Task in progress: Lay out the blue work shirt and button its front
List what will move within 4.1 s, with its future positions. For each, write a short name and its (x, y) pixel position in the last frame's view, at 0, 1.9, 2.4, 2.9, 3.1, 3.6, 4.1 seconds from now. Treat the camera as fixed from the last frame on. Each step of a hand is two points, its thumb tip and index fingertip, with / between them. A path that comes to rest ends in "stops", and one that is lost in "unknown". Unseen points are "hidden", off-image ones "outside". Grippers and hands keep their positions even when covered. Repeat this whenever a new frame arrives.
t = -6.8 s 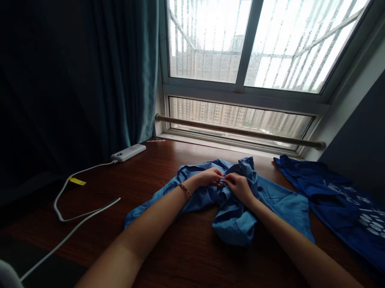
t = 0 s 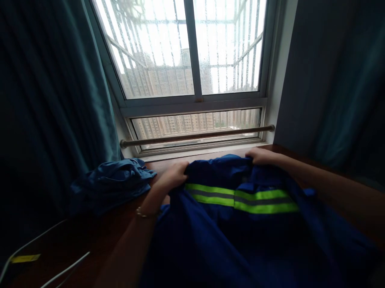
dark blue work shirt with reflective stripes: (238, 228) (245, 221) (243, 221) (242, 217) (240, 219) (232, 207) (231, 208)
left hand: (191, 179)/(193, 172) (145, 155)/(144, 155) (211, 184)/(204, 174) (210, 184)/(205, 177) (202, 181)/(193, 177) (216, 167)/(214, 171) (224, 173)/(223, 173)
right hand: (255, 163)/(248, 162) (260, 167)/(256, 158) (238, 162)/(238, 165) (264, 144)/(262, 141) (222, 178)/(222, 172) (229, 168)/(223, 164) unknown

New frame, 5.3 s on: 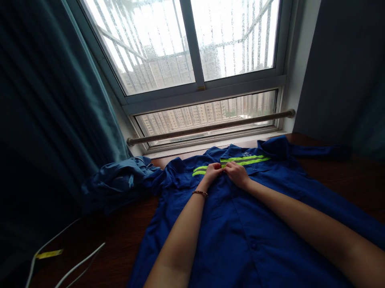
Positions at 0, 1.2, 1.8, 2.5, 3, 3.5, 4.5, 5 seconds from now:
left hand: (226, 169)/(221, 172) (226, 174)/(228, 169) (220, 167)/(223, 167) (224, 178)/(222, 179) (226, 179)/(223, 180) (225, 180)/(222, 183) (223, 178)/(222, 178) (213, 170)/(211, 168)
right hand: (225, 170)/(226, 172) (236, 162)/(231, 161) (242, 162)/(238, 159) (226, 169)/(224, 164) (229, 184)/(224, 181) (226, 182)/(227, 184) (228, 179)/(231, 181) (247, 162)/(247, 164)

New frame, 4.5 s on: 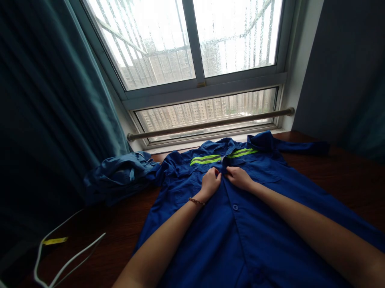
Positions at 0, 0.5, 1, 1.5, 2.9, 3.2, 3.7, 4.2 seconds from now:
left hand: (221, 173)/(220, 173) (212, 165)/(210, 164) (223, 165)/(221, 167) (230, 180)/(229, 180) (222, 179)/(223, 182) stops
right hand: (226, 174)/(229, 176) (245, 158)/(245, 160) (248, 158)/(249, 165) (229, 180)/(227, 181) (225, 180)/(226, 182) (225, 180)/(226, 182) (226, 181)/(227, 184) (226, 181)/(219, 175)

